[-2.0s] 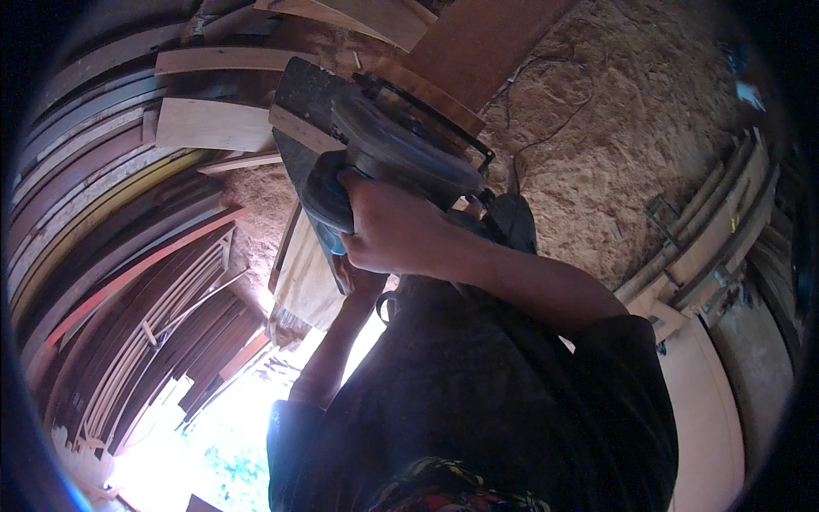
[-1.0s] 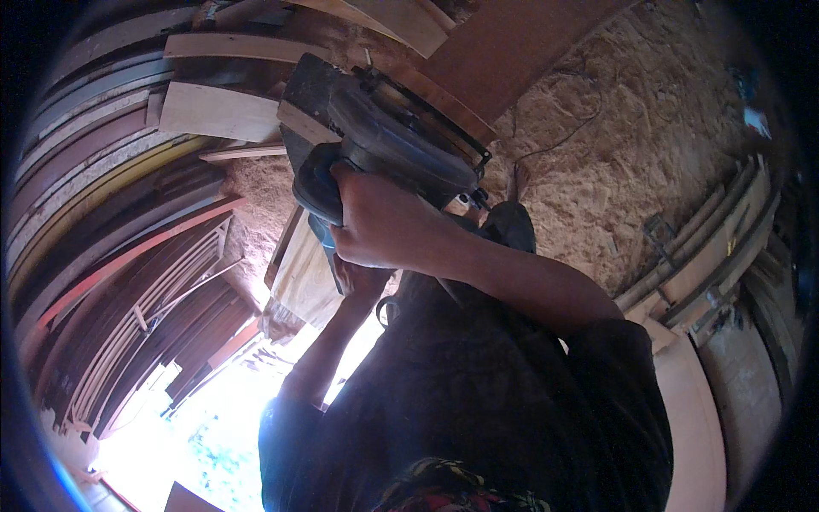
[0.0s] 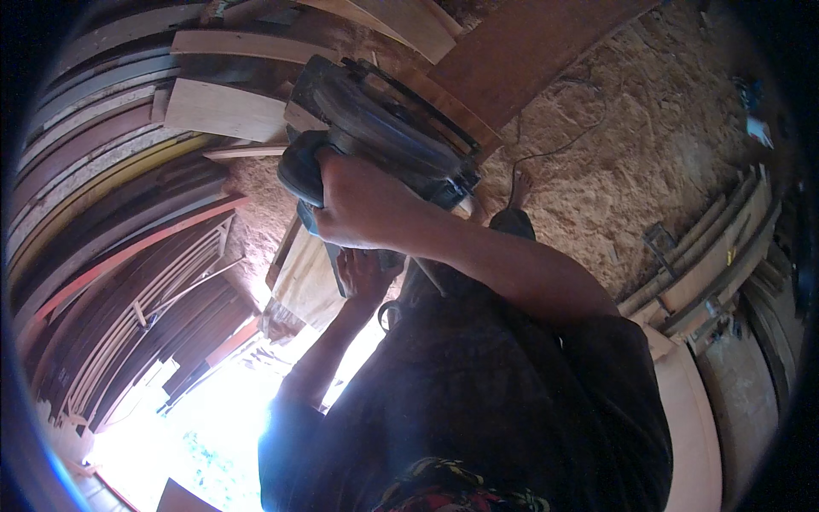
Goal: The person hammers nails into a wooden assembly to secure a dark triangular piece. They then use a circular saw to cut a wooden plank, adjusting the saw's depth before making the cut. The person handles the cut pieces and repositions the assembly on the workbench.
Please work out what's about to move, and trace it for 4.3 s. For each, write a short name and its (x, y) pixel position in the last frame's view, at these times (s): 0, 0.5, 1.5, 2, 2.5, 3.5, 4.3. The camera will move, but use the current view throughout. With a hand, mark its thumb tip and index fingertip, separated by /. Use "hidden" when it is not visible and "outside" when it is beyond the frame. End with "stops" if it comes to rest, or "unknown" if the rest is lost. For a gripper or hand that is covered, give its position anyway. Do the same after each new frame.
teal circular saw: (374, 138) (353, 126) (527, 71) outside outside (585, 25) (585, 25)
small light wood offcut: (454, 111) (454, 111) (454, 111) (454, 111) (454, 111) (496, 107) hidden
left hand: (401, 268)/(369, 231) (400, 265)/(363, 220) (407, 247)/(369, 201) (406, 255)/(366, 210) (406, 251)/(365, 207) (411, 231)/(369, 194) (399, 211)/(368, 189)
right hand: (326, 206)/(327, 178) (305, 191)/(308, 163) (519, 70)/(538, 48) outside outside (513, 148)/(517, 128) (374, 339)/(340, 307)

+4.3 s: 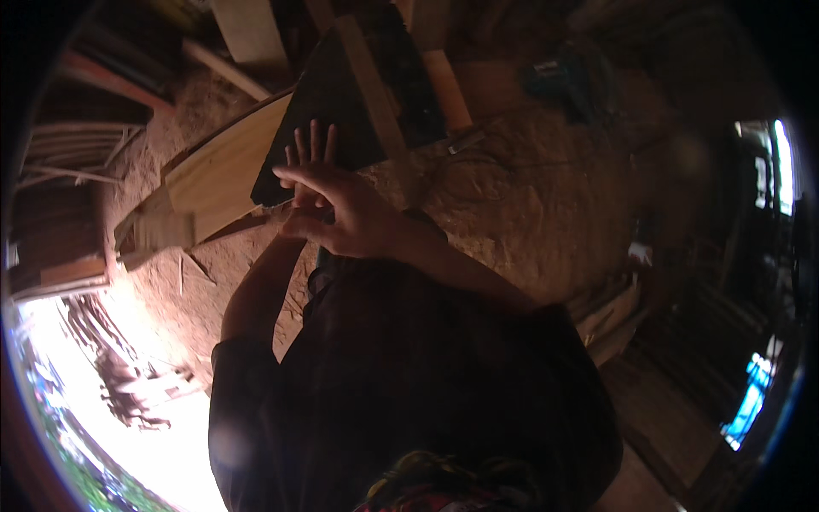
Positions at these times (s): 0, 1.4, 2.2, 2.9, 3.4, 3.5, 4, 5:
dark triangular guide with wooden strip: (356, 109) (678, 185) (669, 175) (671, 166) (667, 187) (669, 195) (643, 203) (609, 240)
wide light wooden plank: (237, 166) (310, 134) (323, 144) (326, 122) (341, 88) (342, 83) (325, 95) (434, 105)
left hand: (337, 163)/(328, 127) (309, 159)/(323, 116) (295, 172)/(321, 129) (286, 144)/(299, 103) (299, 77)/(282, 54) (305, 56)/(279, 50) (302, 63)/(287, 66) (443, 133)/(457, 91)
right hand: (300, 222)/(295, 161) (646, 244)/(640, 242) (641, 227)/(634, 224) (638, 221)/(629, 217) (639, 236)/(629, 235) (638, 240)/(628, 242) (612, 253)/(604, 258) (592, 269)/(583, 272)

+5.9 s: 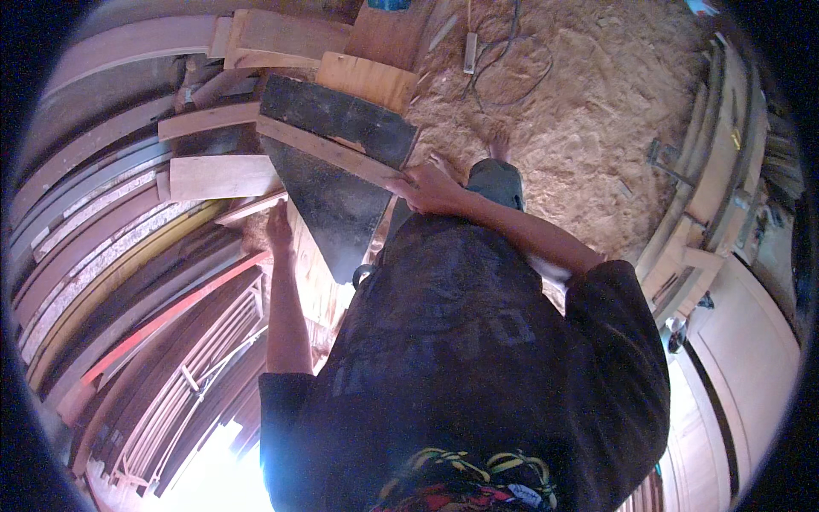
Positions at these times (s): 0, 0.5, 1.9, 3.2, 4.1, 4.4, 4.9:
left hand: (281, 201)/(285, 200) (287, 190)/(282, 194) (288, 194)/(288, 194) (345, 216)/(286, 192) (350, 218)/(290, 191) (361, 211)/(290, 187) (357, 211)/(288, 186)
right hand: (388, 183)/(404, 194) (377, 164)/(400, 181) (382, 170)/(402, 185) (386, 168)/(413, 186) (395, 175)/(417, 186) (397, 167)/(416, 180) (444, 126)/(447, 123)

